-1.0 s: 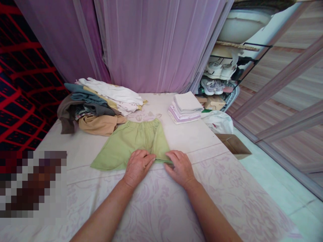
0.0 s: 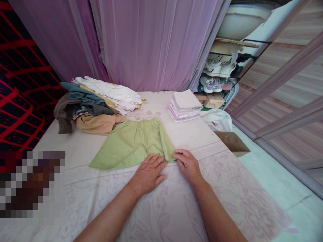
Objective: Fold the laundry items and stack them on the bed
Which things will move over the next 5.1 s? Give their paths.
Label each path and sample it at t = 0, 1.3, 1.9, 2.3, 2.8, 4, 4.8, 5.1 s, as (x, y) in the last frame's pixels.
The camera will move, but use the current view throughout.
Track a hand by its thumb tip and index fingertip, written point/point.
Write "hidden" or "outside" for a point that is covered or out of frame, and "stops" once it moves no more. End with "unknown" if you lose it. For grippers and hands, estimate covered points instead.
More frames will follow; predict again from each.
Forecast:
left hand: (166, 178)/(168, 164) (170, 159)/(171, 160) (167, 165)/(171, 158) (174, 174)/(172, 157) (168, 169)/(168, 157) (169, 170)/(172, 161) (169, 169)/(170, 158) (167, 168)/(168, 157)
right hand: (180, 159)/(171, 157) (183, 158)/(178, 157) (184, 159)/(176, 157) (180, 162)/(173, 159) (177, 153)/(172, 154) (154, 127)/(152, 121) (164, 131)/(160, 124) (169, 138)/(164, 134)

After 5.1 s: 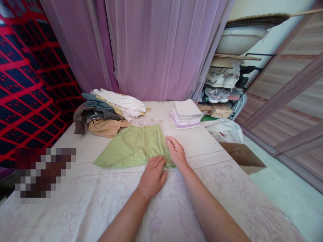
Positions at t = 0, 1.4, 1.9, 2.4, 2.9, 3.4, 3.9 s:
light green shorts: (136, 147) (139, 149) (140, 148) (140, 150) (143, 147) stops
left hand: (164, 173)/(167, 161) (98, 162)/(95, 161) (102, 158)/(105, 151) (105, 155)/(100, 149) (117, 157)/(120, 151) (122, 165)/(130, 155) (126, 166)/(131, 157)
right hand: (168, 143)/(164, 139) (163, 160)/(160, 159) (163, 160)/(160, 159) (163, 159)/(160, 159) (163, 159)/(160, 159) stops

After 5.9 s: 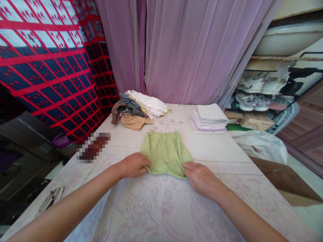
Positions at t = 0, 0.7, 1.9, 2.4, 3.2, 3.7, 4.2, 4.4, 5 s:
light green shorts: (165, 154) (164, 148) (166, 144) (164, 155) (164, 157) (164, 155) (164, 153) (164, 154) (170, 154)
left hand: (144, 171)/(149, 172) (146, 153)/(146, 154) (147, 140)/(148, 140) (151, 163)/(153, 159) (154, 152)/(152, 143) (143, 155)/(143, 147) (138, 174)/(144, 164) (133, 181)/(145, 168) (147, 167)/(154, 158)
right hand: (191, 175)/(186, 177) (189, 156)/(188, 160) (187, 140)/(183, 141) (188, 176)/(183, 176) (175, 147)/(177, 141) (181, 156)/(181, 149) (167, 168)/(164, 163) (156, 177)/(151, 167) (157, 168)/(155, 168)

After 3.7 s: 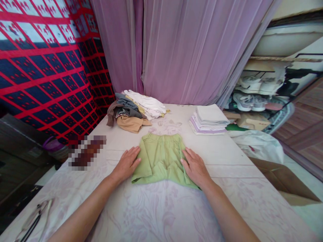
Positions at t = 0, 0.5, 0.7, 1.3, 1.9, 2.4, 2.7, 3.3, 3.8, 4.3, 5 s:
light green shorts: (164, 159) (164, 157) (164, 158) (170, 158) (176, 157) (182, 162) (182, 163) (184, 157) (168, 153) (171, 158) (169, 159)
left hand: (141, 159)/(141, 150) (137, 180)/(143, 169) (131, 189)/(144, 174) (146, 173)/(153, 163) (158, 137)/(161, 139) (180, 143)/(182, 144) (182, 145)/(183, 144) (172, 140)/(172, 139) (161, 146)/(158, 146) (171, 154)/(171, 147) (163, 152)/(160, 145)
right hand: (182, 160)/(181, 152) (168, 174)/(164, 169) (156, 184)/(151, 173) (156, 174)/(155, 174) (178, 170)/(176, 176) (199, 176)/(199, 180) (205, 182)/(203, 187) (208, 170)/(207, 171) (197, 144)/(195, 138) (197, 160)/(194, 161) (195, 152)/(195, 151)

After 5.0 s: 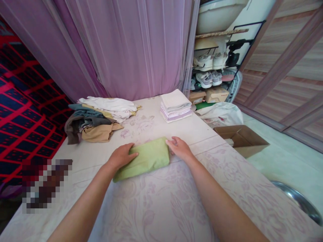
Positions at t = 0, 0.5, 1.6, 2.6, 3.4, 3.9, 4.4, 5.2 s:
light green shorts: (144, 159) (141, 141) (145, 156) (149, 154) (152, 166) (149, 167) (148, 167) (143, 154)
left hand: (137, 154)/(135, 147) (130, 135)/(131, 130) (135, 187)/(134, 187) (169, 175)/(166, 185) (156, 145)/(161, 143) (150, 146)/(157, 145) (148, 147)/(152, 138) (161, 167)/(163, 160)
right hand: (166, 143)/(169, 141) (159, 130)/(160, 121) (181, 160)/(176, 164) (180, 170)/(180, 168) (179, 182)/(177, 179) (168, 202)/(169, 194) (169, 177)/(168, 182) (156, 148)/(154, 143)

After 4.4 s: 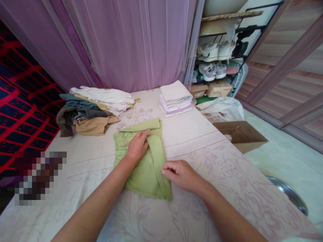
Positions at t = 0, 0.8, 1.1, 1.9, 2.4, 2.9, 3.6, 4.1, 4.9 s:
light green shorts: (144, 161) (139, 147) (140, 149) (139, 152) (138, 153) (140, 155) (140, 155) (138, 152) (137, 154)
left hand: (145, 141)/(150, 131) (158, 162)/(160, 154) (159, 167)/(161, 156) (148, 173)/(152, 165) (157, 186)/(159, 167) (169, 206)/(168, 170) (162, 180)/(167, 169) (162, 153)/(164, 146) (162, 154)/(160, 141)
right hand: (165, 172)/(164, 177) (154, 142)/(152, 137) (156, 137)/(155, 137) (161, 135)/(160, 134) (162, 135)/(160, 134) (161, 135)/(161, 135) (160, 133)/(159, 136) (158, 133)/(157, 137) (161, 134)/(158, 133)

